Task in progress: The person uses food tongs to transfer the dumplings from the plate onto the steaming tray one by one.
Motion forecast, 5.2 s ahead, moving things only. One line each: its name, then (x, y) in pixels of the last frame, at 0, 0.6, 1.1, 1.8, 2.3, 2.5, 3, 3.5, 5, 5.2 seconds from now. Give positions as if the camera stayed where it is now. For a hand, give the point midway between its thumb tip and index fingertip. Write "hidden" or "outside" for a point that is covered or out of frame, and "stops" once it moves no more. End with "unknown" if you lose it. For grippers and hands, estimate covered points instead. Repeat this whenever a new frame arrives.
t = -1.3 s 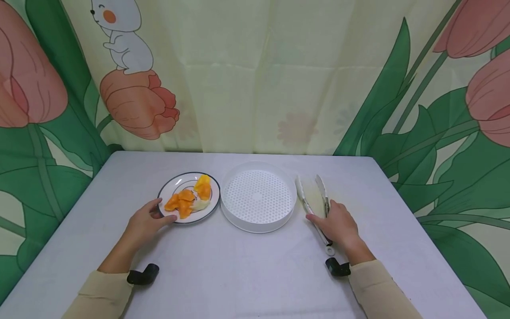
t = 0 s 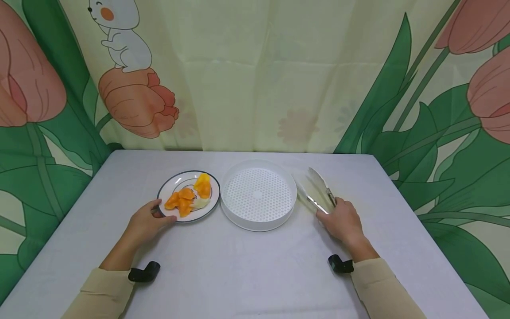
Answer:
metal food tongs: (322, 200) (322, 193) (298, 188) (253, 196) (233, 200) (230, 200) (223, 201) (220, 201) (271, 181) (279, 180)
white dumpling: (200, 203) (200, 203) (200, 203) (200, 203) (200, 203) (200, 203) (195, 204) (193, 205) (234, 171) (245, 169)
right hand: (331, 206) (329, 199) (308, 195) (264, 199) (246, 203) (244, 203) (237, 204) (235, 206) (281, 185) (289, 184)

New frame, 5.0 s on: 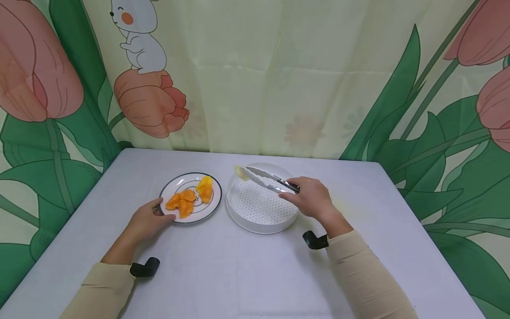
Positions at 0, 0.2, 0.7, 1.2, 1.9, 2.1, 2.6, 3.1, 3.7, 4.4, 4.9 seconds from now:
white plate with dark rim: (190, 198) (191, 197) (191, 197) (191, 198) (191, 198) (191, 197) (191, 198) (190, 198) (190, 198) (182, 204) (182, 204)
metal food tongs: (277, 184) (285, 184) (294, 186) (297, 188) (297, 185) (295, 183) (275, 188) (247, 200) (234, 202) (225, 208) (223, 208)
white dumpling: (241, 173) (251, 171) (262, 173) (268, 174) (266, 182) stops
orange dumpling: (206, 193) (206, 193) (206, 193) (206, 193) (206, 193) (206, 193) (206, 193) (206, 193) (206, 193) (198, 200) (198, 200)
left hand: (168, 210) (168, 210) (168, 210) (168, 210) (168, 210) (167, 210) (167, 210) (167, 210) (166, 210) (157, 214) (157, 214)
right hand: (287, 189) (294, 188) (301, 190) (304, 192) (305, 190) (303, 188) (284, 194) (255, 204) (244, 209) (237, 215) (237, 218)

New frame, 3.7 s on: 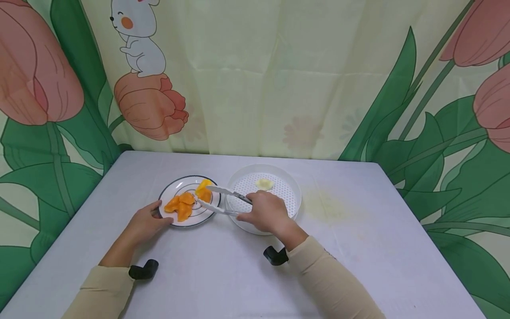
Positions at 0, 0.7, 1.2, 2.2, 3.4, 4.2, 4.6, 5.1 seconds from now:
white plate with dark rim: (190, 200) (182, 206) (182, 206) (181, 206) (183, 209) stops
metal food tongs: (233, 204) (225, 209) (223, 209) (238, 202) (285, 200) (277, 191) stops
orange dumpling: (204, 195) (197, 201) (197, 202) (203, 188) (252, 183) (251, 177) (253, 176) (249, 179)
left hand: (166, 212) (157, 216) stops
right hand: (243, 211) (237, 217) (236, 219) (248, 211) (294, 206) (288, 196) stops

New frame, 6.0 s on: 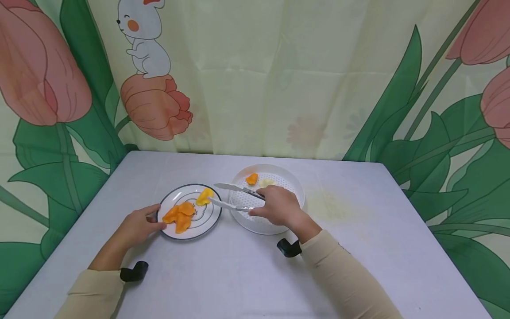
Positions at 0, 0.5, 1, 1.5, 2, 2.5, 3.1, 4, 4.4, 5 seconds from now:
metal food tongs: (246, 200) (236, 201) (229, 202) (227, 203) (233, 200) (240, 199) (266, 193) (300, 188) (301, 189) (302, 184)
yellow dumpling: (205, 197) (205, 197) (205, 199) (206, 199) (213, 195) (218, 191) (244, 184) (281, 178) (284, 178) (282, 182)
right hand: (254, 205) (247, 206) (242, 209) (240, 210) (244, 207) (250, 203) (276, 198) (311, 193) stops

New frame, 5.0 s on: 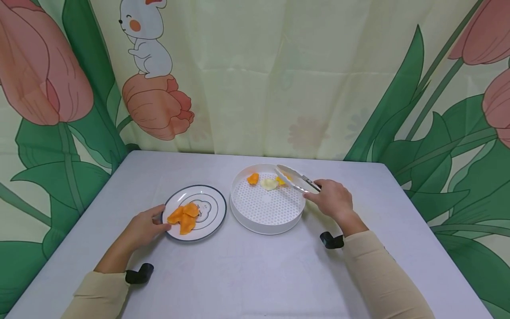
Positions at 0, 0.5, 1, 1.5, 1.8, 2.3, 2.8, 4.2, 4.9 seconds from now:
metal food tongs: (304, 184) (294, 188) (267, 198) (242, 209) (235, 212) (228, 213) (226, 213) (255, 199) (279, 196)
orange dumpling: (191, 210) (191, 210) (191, 210) (191, 210) (191, 210) (191, 210) (192, 207) (213, 185) (241, 180)
right hand: (312, 190) (304, 191) (277, 203) (251, 213) (244, 216) (237, 219) (235, 218) (263, 204) (289, 202)

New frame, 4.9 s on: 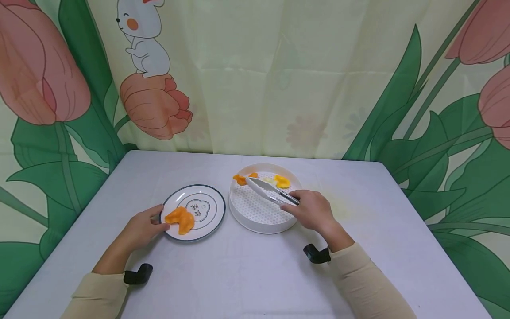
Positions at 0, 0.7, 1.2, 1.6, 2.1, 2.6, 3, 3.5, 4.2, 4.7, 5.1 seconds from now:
metal food tongs: (278, 195) (280, 195) (279, 195) (276, 196) (256, 207) (231, 221) (222, 226) (219, 227) (219, 227) (223, 219) (228, 217)
orange dumpling: (186, 223) (186, 223) (186, 223) (186, 223) (186, 223) (186, 223) (186, 223) (186, 223) (186, 220) (189, 214) (191, 208)
right hand: (288, 202) (289, 201) (287, 201) (283, 201) (262, 212) (240, 229) (233, 234) (229, 237) (228, 237) (232, 227) (236, 223)

